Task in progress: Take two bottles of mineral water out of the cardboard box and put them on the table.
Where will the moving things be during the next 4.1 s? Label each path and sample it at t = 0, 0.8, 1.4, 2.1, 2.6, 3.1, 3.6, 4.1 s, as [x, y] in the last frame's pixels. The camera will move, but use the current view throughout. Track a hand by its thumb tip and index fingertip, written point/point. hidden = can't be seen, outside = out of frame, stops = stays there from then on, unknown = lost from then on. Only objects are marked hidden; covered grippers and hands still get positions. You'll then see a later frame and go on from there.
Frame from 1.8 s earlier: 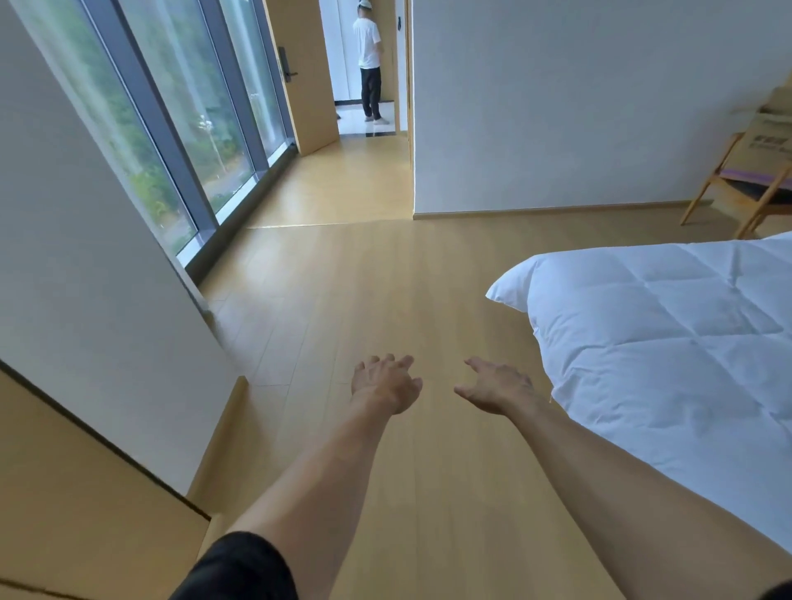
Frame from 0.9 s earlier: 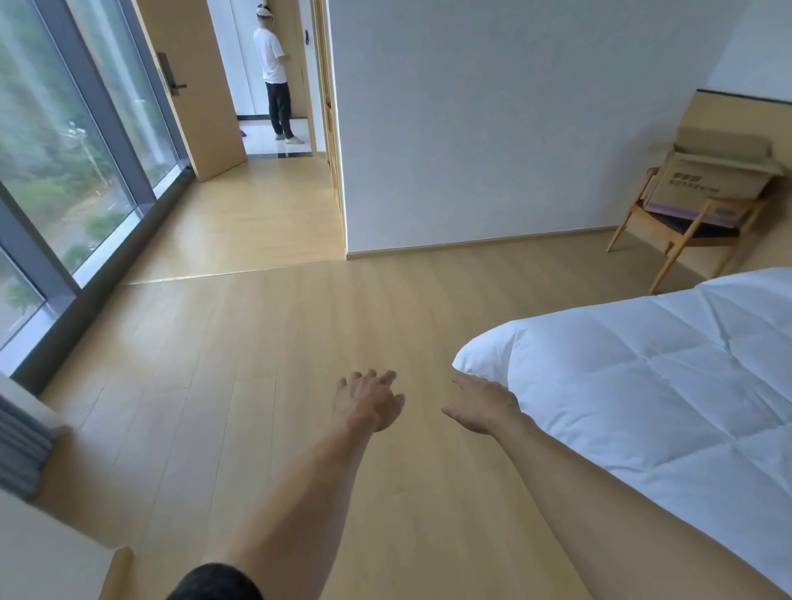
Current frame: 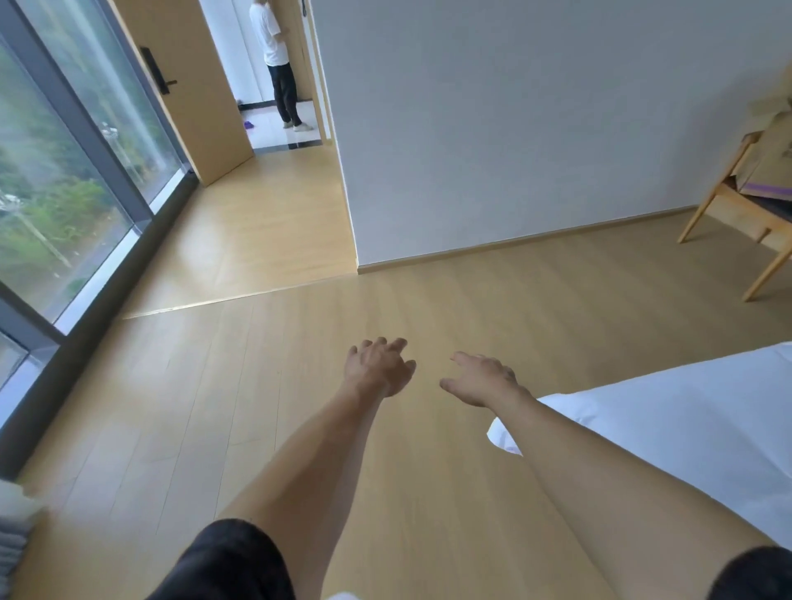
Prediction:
left hand: [412, 357]/[402, 341] [409, 233]/[406, 227] [422, 197]/[421, 193] [449, 161]/[447, 160] [482, 141]/[483, 142] [507, 134]/[509, 136] [552, 118]/[555, 118] [616, 115]/[623, 114]
right hand: [441, 377]/[454, 357] [438, 245]/[449, 240] [437, 205]/[445, 200] [460, 167]/[468, 165] [496, 147]/[506, 144] [515, 137]/[526, 138] [556, 127]/[568, 129] [620, 120]/[633, 121]

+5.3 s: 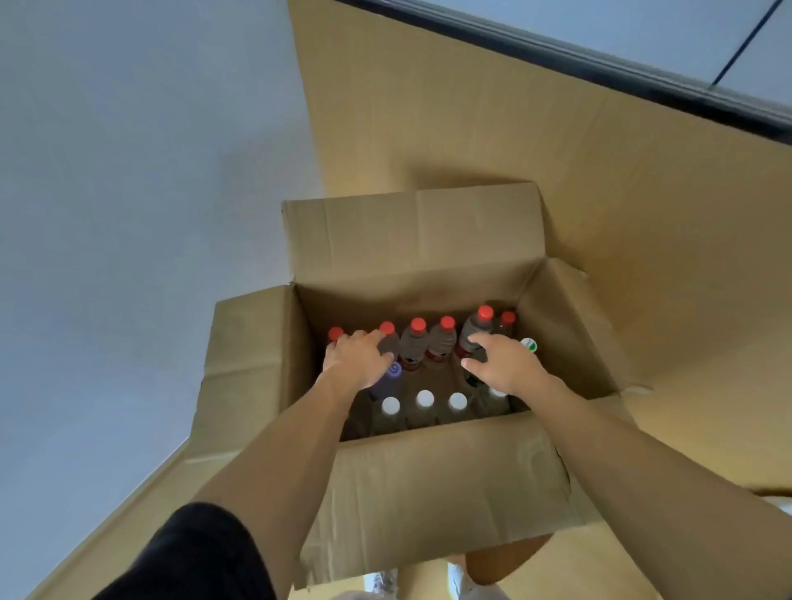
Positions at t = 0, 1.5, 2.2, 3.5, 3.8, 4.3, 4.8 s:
clear Ganten water bottle with blue cap: hidden hidden [365, 196] [342, 220] [359, 222] [363, 229] [363, 210]
clear Ganten water bottle with blue cap: [387, 381] [419, 169] [385, 202] [363, 232] [377, 231] [382, 243] [383, 225]
left hand: [390, 352]/[381, 334] [388, 164]/[390, 162] [367, 199]/[365, 191] [343, 210]/[341, 219] [360, 207]/[360, 219] [363, 218]/[365, 226] [365, 201]/[367, 205]
right hand: [463, 357]/[472, 334] [419, 173]/[417, 159] [387, 196]/[379, 189] [358, 209]/[354, 214] [369, 207]/[363, 217] [375, 217]/[369, 231] [372, 201]/[370, 216]

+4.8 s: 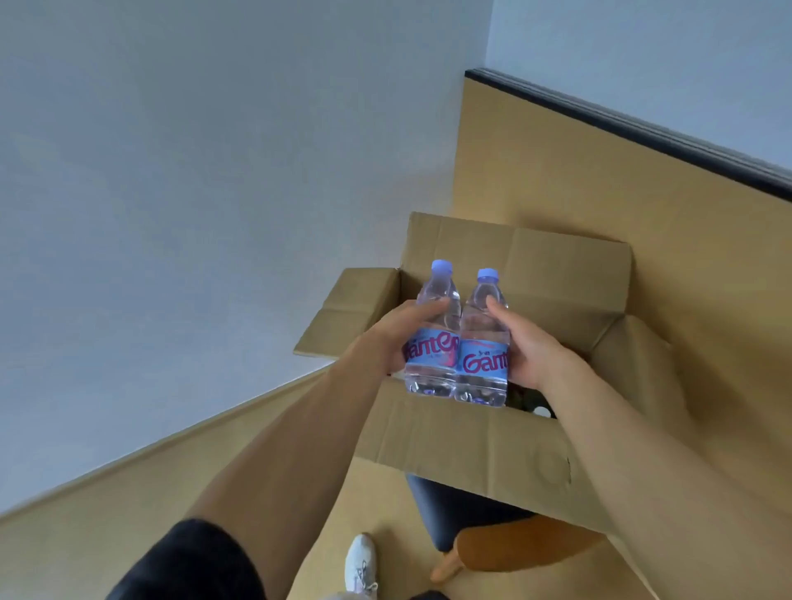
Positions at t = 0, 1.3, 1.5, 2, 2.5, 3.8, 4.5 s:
clear Ganten water bottle with blue cap: [434, 332] [422, 349] [412, 367] [339, 495] outside hidden hidden
clear Ganten water bottle with blue cap: [484, 340] [515, 376] [511, 384] [442, 475] outside outside hidden
left hand: [453, 307]/[456, 315] [456, 317]/[456, 313] [450, 344]/[434, 318] [376, 468]/[370, 433] outside unknown
right hand: [479, 299]/[459, 321] [522, 310]/[480, 337] [508, 325]/[471, 340] [402, 448]/[393, 438] outside unknown

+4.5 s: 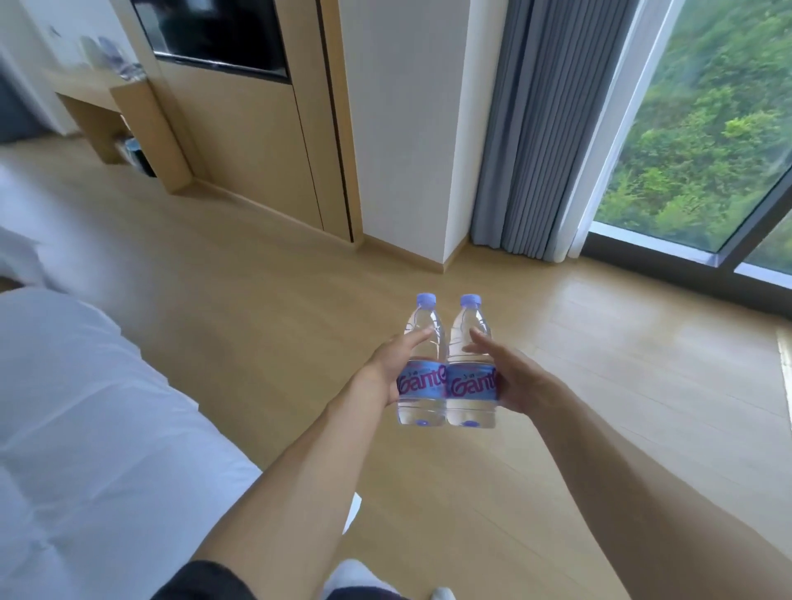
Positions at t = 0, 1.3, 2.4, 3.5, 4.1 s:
clear Ganten water bottle with blue cap: [422, 364] [330, 229] [272, 178] [131, 160] [84, 151]
clear Ganten water bottle with blue cap: [470, 365] [359, 225] [293, 170] [150, 159] [101, 151]
left hand: [438, 333]/[433, 343] [333, 206]/[335, 217] [270, 158]/[270, 173] [124, 146]/[129, 153] [74, 138]/[79, 145]
right hand: [465, 334]/[459, 355] [348, 206]/[354, 224] [280, 158]/[288, 172] [134, 150]/[144, 163] [84, 143]/[93, 156]

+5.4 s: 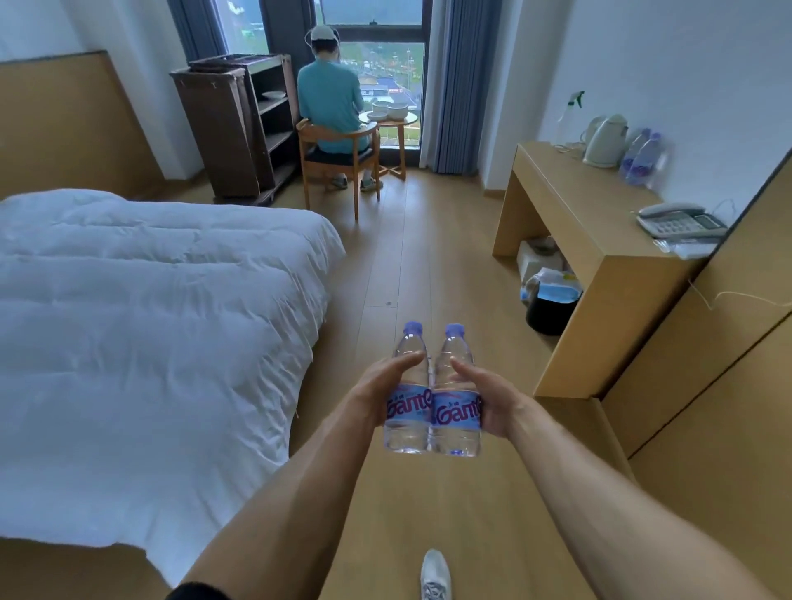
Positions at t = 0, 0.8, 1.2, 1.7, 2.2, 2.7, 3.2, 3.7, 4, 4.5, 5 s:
clear Ganten water bottle with blue cap: [408, 391] [406, 254] [387, 194] [371, 166] [364, 134] [367, 126] [366, 111] [377, 103] [385, 92] [406, 90] [428, 77]
clear Ganten water bottle with blue cap: [455, 393] [437, 253] [414, 197] [394, 167] [383, 134] [384, 125] [380, 108] [390, 106] [398, 97] [417, 90] [435, 77]
left hand: [430, 358]/[424, 370] [418, 228]/[412, 241] [397, 178]/[395, 186] [378, 149]/[378, 160] [370, 118]/[369, 130] [372, 113]/[372, 122] [370, 98]/[369, 107] [382, 93]/[380, 100] [390, 88]/[388, 89] [407, 91]/[408, 86] [428, 79]/[431, 74]
right hand: [445, 364]/[442, 382] [424, 235]/[425, 251] [403, 179]/[406, 195] [384, 150]/[388, 166] [375, 119]/[377, 132] [376, 114]/[378, 125] [375, 98]/[375, 107] [386, 99]/[387, 104] [392, 92]/[398, 97] [412, 88]/[419, 90] [430, 76]/[438, 78]

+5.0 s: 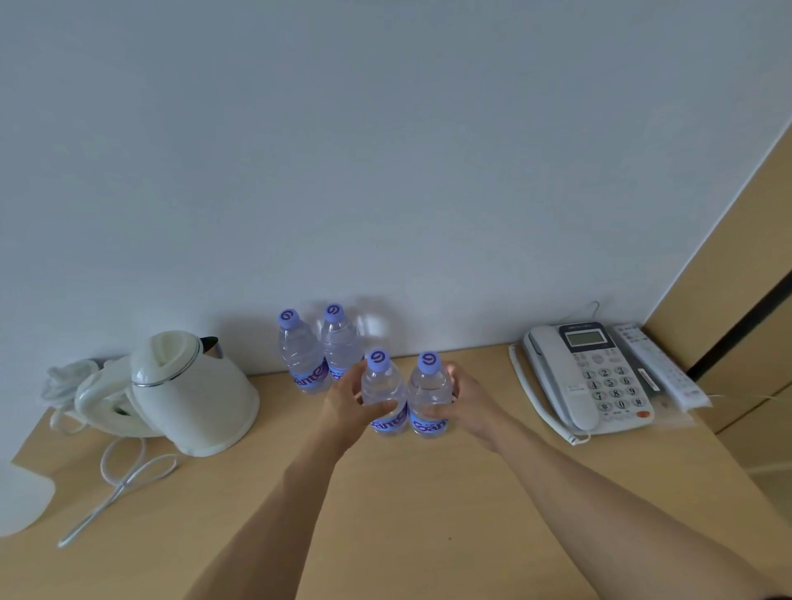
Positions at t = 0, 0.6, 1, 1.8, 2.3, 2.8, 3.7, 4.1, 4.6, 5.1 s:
clear Ganten water bottle with blue cap: [385, 395] [486, 328] [527, 282] [568, 231] [596, 237] [598, 241] [591, 269] [585, 264] [550, 265] [550, 265]
clear Ganten water bottle with blue cap: [429, 397] [523, 337] [560, 303] [580, 271] [629, 259] [632, 257] [623, 287] [617, 277] [579, 276] [579, 276]
left hand: [393, 408]/[383, 371] [494, 308]/[495, 285] [538, 262]/[534, 247] [580, 206]/[573, 202] [613, 214]/[611, 207] [618, 217]/[617, 211] [607, 246]/[613, 239] [599, 240]/[602, 233] [564, 242]/[572, 231] [579, 214]/[577, 203]
right hand: [419, 413]/[426, 381] [516, 333]/[523, 320] [553, 307]/[562, 283] [573, 269]/[593, 255] [623, 256]/[651, 251] [624, 253]/[655, 251] [626, 280]/[651, 274] [623, 271]/[641, 263] [586, 272]/[601, 260] [590, 242]/[606, 235]

